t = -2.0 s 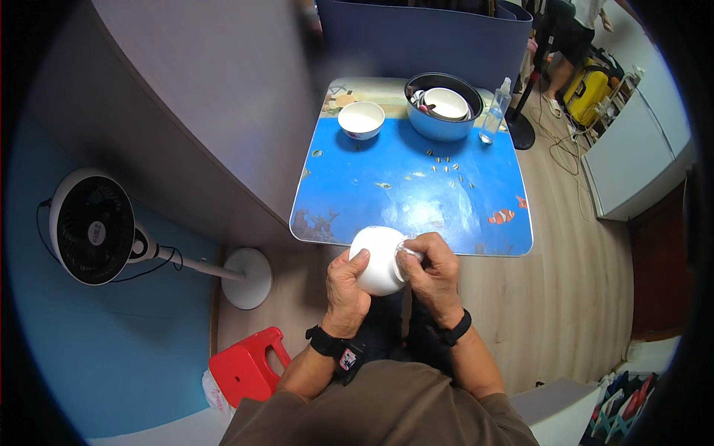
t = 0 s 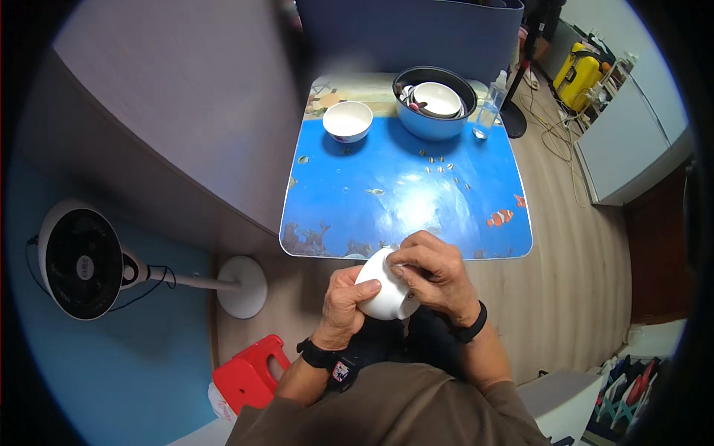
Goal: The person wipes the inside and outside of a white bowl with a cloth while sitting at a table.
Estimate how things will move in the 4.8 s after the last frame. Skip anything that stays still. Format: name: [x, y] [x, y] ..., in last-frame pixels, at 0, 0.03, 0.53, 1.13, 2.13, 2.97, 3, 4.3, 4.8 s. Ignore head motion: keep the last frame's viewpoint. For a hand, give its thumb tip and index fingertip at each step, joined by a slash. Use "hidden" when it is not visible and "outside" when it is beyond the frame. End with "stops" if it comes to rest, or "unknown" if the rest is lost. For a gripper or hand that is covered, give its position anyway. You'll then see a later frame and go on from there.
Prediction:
white bowl with pink flower print: [386, 284] [387, 286] [383, 301] [372, 302] [371, 257] [383, 252] [385, 251] [382, 249] [382, 257]
small crumpled white cloth: hidden hidden [435, 283] [419, 321] [403, 299] [436, 249] [437, 247] [435, 261] [429, 276]
left hand: [372, 278]/[386, 267] [372, 281]/[387, 269] [338, 300]/[364, 275] [319, 294]/[352, 272] [323, 247]/[345, 232] [343, 242]/[370, 228] [342, 242]/[368, 227] [344, 237]/[367, 226] [345, 240]/[365, 232]
right hand: [400, 266]/[397, 256] [400, 266]/[398, 257] [432, 288]/[435, 282] [422, 319]/[425, 313] [397, 295]/[404, 289] [420, 259]/[426, 251] [427, 251]/[433, 243] [428, 255]/[427, 250] [426, 272]/[422, 270]

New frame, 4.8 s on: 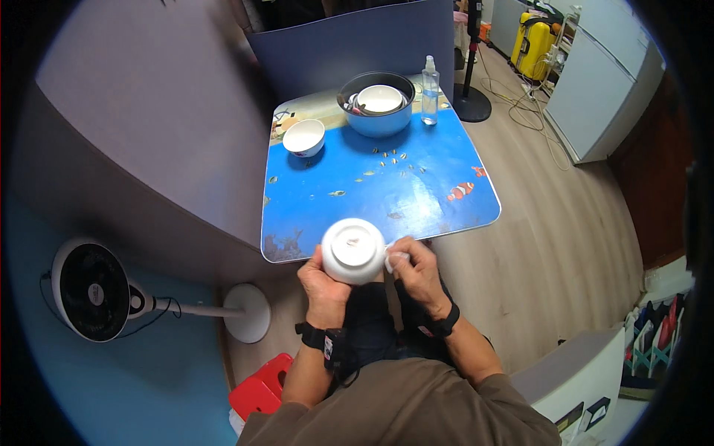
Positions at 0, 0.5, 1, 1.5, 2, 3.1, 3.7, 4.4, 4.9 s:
white bowl with pink flower print: [354, 251] [369, 252] [371, 267] [375, 275] [366, 271] [352, 250] [352, 244] [349, 252] [364, 248]
small crumpled white cloth: [396, 258] [377, 257] [393, 233] [384, 231] [403, 244] [386, 259] [354, 267] [391, 251] [366, 272]
left hand: [316, 240]/[335, 231] [358, 248]/[366, 239] [360, 271]/[369, 263] [367, 283]/[376, 273] [332, 262]/[349, 250] [312, 248]/[330, 233] [314, 246]/[334, 232] [309, 247]/[328, 233] [344, 248]/[362, 245]
right hand: [392, 254]/[389, 253] [380, 255]/[380, 244] [389, 233]/[383, 232] [383, 228]/[380, 228] [398, 240]/[391, 240] [376, 265]/[381, 254] [350, 280]/[341, 268] [387, 247]/[388, 242] [366, 272]/[364, 255]

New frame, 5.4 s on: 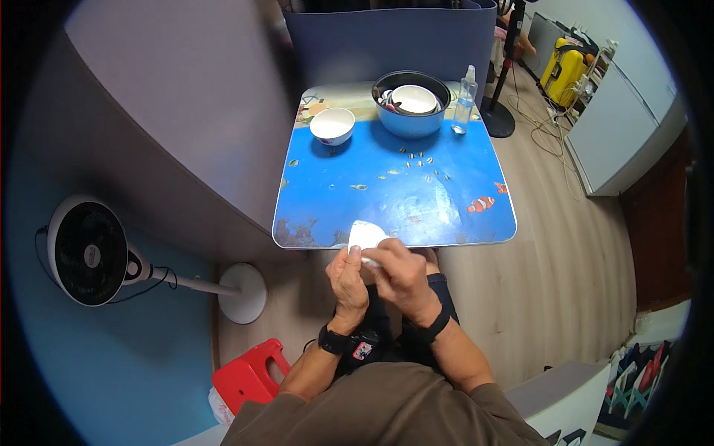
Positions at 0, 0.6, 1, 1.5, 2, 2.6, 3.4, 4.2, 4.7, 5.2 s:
white bowl with pink flower print: [367, 242] [381, 268] [387, 267] [389, 274] [375, 257] [373, 258] [363, 266] [375, 275] [394, 259] [373, 269]
small crumpled white cloth: [369, 261] [389, 227] [382, 235] [399, 232] [371, 254] [365, 273] [389, 259] [439, 257] [435, 225] [430, 201]
left hand: [351, 244]/[366, 248] [359, 267]/[371, 277] [362, 276]/[378, 263] [382, 258]/[397, 257] [385, 273]/[385, 272] [379, 283]/[380, 273] [360, 277]/[367, 270] [373, 273]/[380, 267] [392, 257]/[395, 252] [368, 268]/[375, 263]
right hand: [372, 262]/[368, 250] [386, 226]/[384, 224] [395, 235]/[387, 230] [404, 224]/[394, 225] [377, 262]/[376, 250] [369, 285]/[364, 277] [386, 270]/[384, 256] [446, 237]/[439, 236] [311, 322]/[300, 314] [423, 199]/[427, 170]

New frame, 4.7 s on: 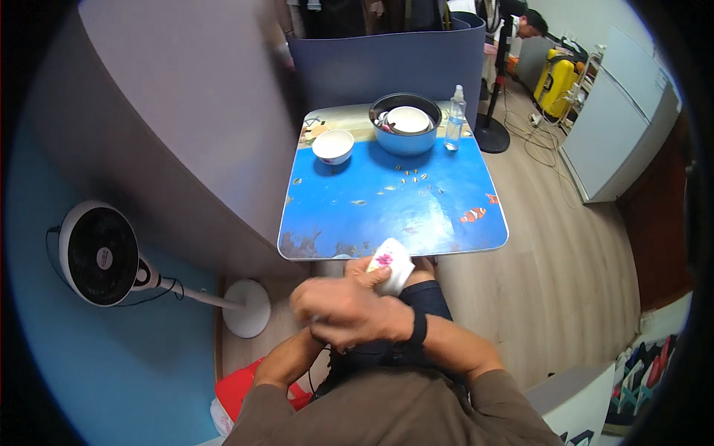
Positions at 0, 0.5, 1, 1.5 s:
white bowl with pink flower print: [390, 266] [372, 277] [410, 297] [426, 322]
small crumpled white cloth: [428, 234] [424, 213] [430, 215] [430, 215]
left hand: [389, 265]/[392, 260] [366, 275]/[374, 271] [412, 294]/[415, 293] [428, 326]/[421, 329]
right hand: [313, 320]/[303, 312] [417, 211]/[421, 184] [232, 433]/[233, 415] outside

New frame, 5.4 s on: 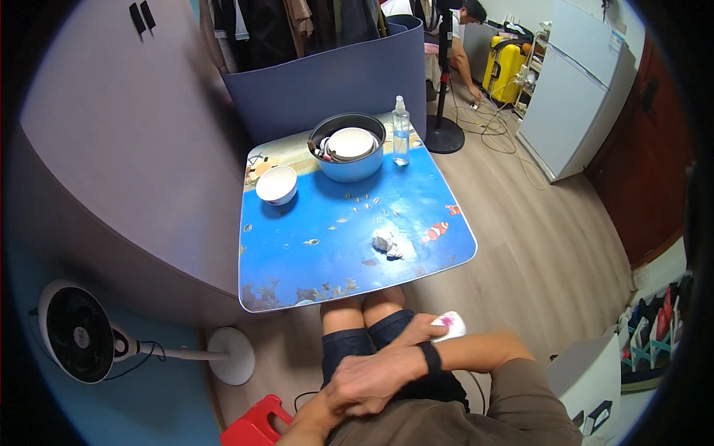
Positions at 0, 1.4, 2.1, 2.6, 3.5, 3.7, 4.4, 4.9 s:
white bowl with pink flower print: [448, 327] [348, 312] [343, 323] [334, 317] [337, 341] [333, 335] [345, 327] [341, 339]
small crumpled white cloth: [387, 245] [359, 310] hidden hidden [330, 309] [336, 328] [329, 295] [337, 302]
left hand: [446, 325]/[450, 327] [340, 315]/[348, 304] [341, 333]/[349, 327] [337, 330]/[345, 327] [341, 356]/[345, 349] [336, 349]/[340, 348] [330, 350]/[337, 332] [330, 342]/[344, 335]
right hand: [352, 409]/[349, 401] [368, 309]/[363, 290] [344, 332]/[337, 317] [340, 330]/[327, 320] [341, 316]/[329, 308] [345, 330]/[331, 323] [358, 289]/[337, 290] [351, 294]/[336, 297]

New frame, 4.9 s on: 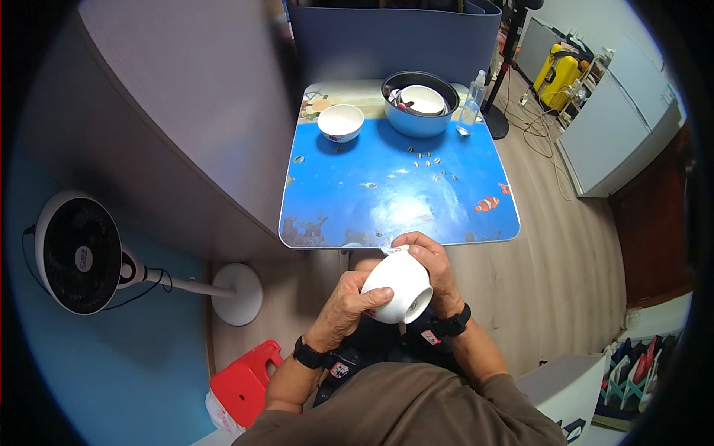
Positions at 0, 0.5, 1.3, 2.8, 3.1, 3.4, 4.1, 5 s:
white bowl with pink flower print: [398, 288] [388, 276] [390, 275] [364, 227] [385, 228] [381, 227] [367, 226] [366, 222]
small crumpled white cloth: [394, 250] [395, 277] [408, 262] [425, 261] [416, 238] [408, 204] [397, 245] [420, 238]
left hand: [390, 288]/[398, 284] [394, 296]/[398, 286] [393, 289]/[393, 283] [322, 222]/[340, 209] [344, 224]/[368, 213] [343, 221]/[359, 209] [328, 220]/[347, 209] [324, 218]/[342, 203]
right hand: [413, 243]/[395, 245] [402, 281]/[400, 269] [412, 266]/[412, 260] [423, 261]/[428, 248] [406, 248]/[411, 236] [415, 212]/[415, 200] [388, 245]/[392, 237] [410, 229]/[416, 224]

